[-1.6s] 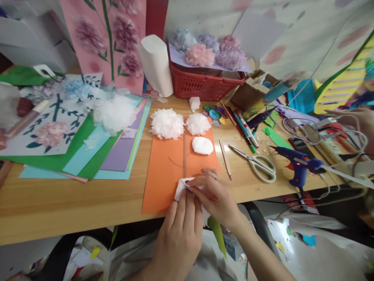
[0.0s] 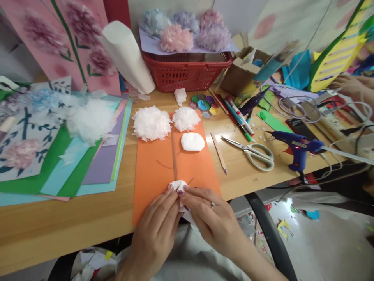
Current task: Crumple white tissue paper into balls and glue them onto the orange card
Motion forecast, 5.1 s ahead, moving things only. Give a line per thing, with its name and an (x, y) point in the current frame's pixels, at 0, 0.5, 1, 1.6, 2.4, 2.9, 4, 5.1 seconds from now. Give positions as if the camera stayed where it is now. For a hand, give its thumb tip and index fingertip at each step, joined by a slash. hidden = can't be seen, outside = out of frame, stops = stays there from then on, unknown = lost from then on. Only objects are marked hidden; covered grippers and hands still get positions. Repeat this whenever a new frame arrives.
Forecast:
folded white tissue paper: (180, 194) (188, 200) (194, 190) (183, 190) (198, 195) (198, 195) (197, 200) (193, 208)
left hand: (175, 209)/(182, 200) (176, 208)/(182, 192) (179, 210)/(187, 196) (180, 209)/(190, 195) (195, 207)/(194, 193) (193, 206)/(195, 193) (191, 211)/(195, 199) (200, 221)/(193, 195)
right hand: (192, 207)/(179, 200) (205, 206)/(195, 195) (208, 177)/(209, 183) (197, 198)/(187, 189) (209, 183)/(213, 192) (206, 183)/(207, 182) (218, 209)/(210, 199) (197, 214)/(202, 210)

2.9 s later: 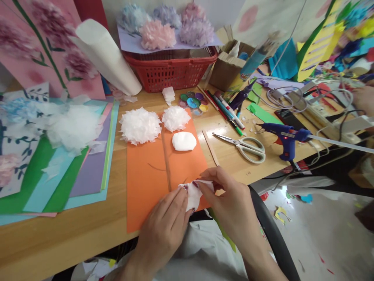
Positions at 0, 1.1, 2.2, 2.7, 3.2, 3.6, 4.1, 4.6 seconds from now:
folded white tissue paper: (192, 195) (191, 201) (184, 211) (174, 244) (158, 268) outside outside (153, 277)
left hand: (188, 206)/(189, 193) (186, 212)/(189, 199) (191, 224)/(185, 196) (175, 248)/(178, 226) (186, 260)/(154, 218) outside/(188, 243) (182, 277)/(181, 254) (154, 263)/(149, 256)
right hand: (200, 182)/(200, 181) (213, 207)/(204, 198) (187, 217)/(194, 212) (182, 255)/(185, 234) outside/(163, 247) outside outside outside/(163, 280)

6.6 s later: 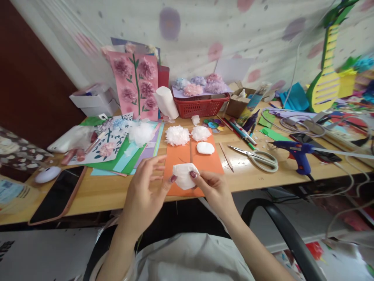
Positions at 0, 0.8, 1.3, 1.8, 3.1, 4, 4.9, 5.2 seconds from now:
folded white tissue paper: (185, 176) (170, 196) hidden hidden (177, 193) stops
blue hot glue gun: (298, 151) (298, 151) (311, 148) (205, 148) (199, 149) (201, 148) (202, 153) (204, 154)
left hand: (174, 174)/(169, 165) (172, 176)/(162, 194) unknown

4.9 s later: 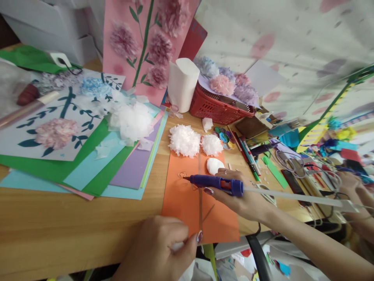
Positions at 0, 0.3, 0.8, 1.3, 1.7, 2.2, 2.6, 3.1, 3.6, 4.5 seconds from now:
blue hot glue gun: (221, 185) (223, 186) (219, 185) (225, 184) (222, 180) (219, 180) (216, 179) (214, 180) (213, 177) (216, 176)
right hand: (206, 191)/(210, 193) (210, 191)/(209, 191) (206, 190)/(205, 192) (211, 190)/(204, 183) (211, 185)/(206, 184) (207, 184)/(206, 187) (203, 183)/(197, 180) (201, 184)/(197, 185) (202, 181)/(201, 184) (206, 182)/(205, 185)

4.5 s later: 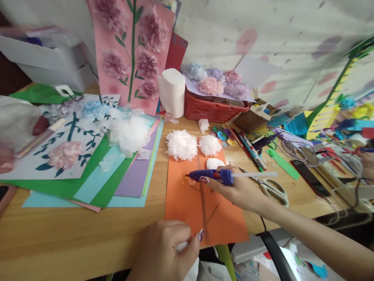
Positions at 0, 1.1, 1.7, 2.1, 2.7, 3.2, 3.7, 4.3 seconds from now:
right hand: (205, 183)/(206, 186) (206, 181)/(208, 185) (203, 178)/(206, 185) (201, 176)/(197, 181) (200, 178)/(198, 182) (200, 177)/(199, 180) (203, 178)/(200, 177) (196, 180)/(202, 189)

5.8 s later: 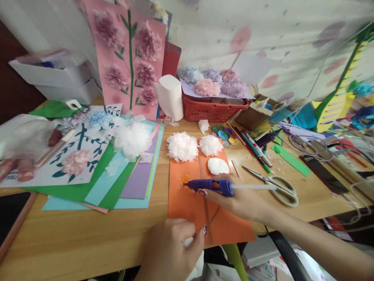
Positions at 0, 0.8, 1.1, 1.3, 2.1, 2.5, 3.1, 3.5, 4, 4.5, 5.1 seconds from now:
blue hot glue gun: (214, 186) (221, 183) (226, 178) (221, 179) (213, 179) (215, 180) (213, 171) (214, 170) (219, 174) (222, 183) (223, 188)
right hand: (202, 191)/(200, 195) (208, 187)/(200, 185) (213, 181)/(205, 178) (211, 183)/(209, 186) (202, 182)/(197, 182) (202, 184)/(197, 185) (202, 174)/(199, 177) (203, 174)/(200, 176) (208, 180)/(203, 177) (210, 187)/(204, 183) (210, 193)/(207, 193)

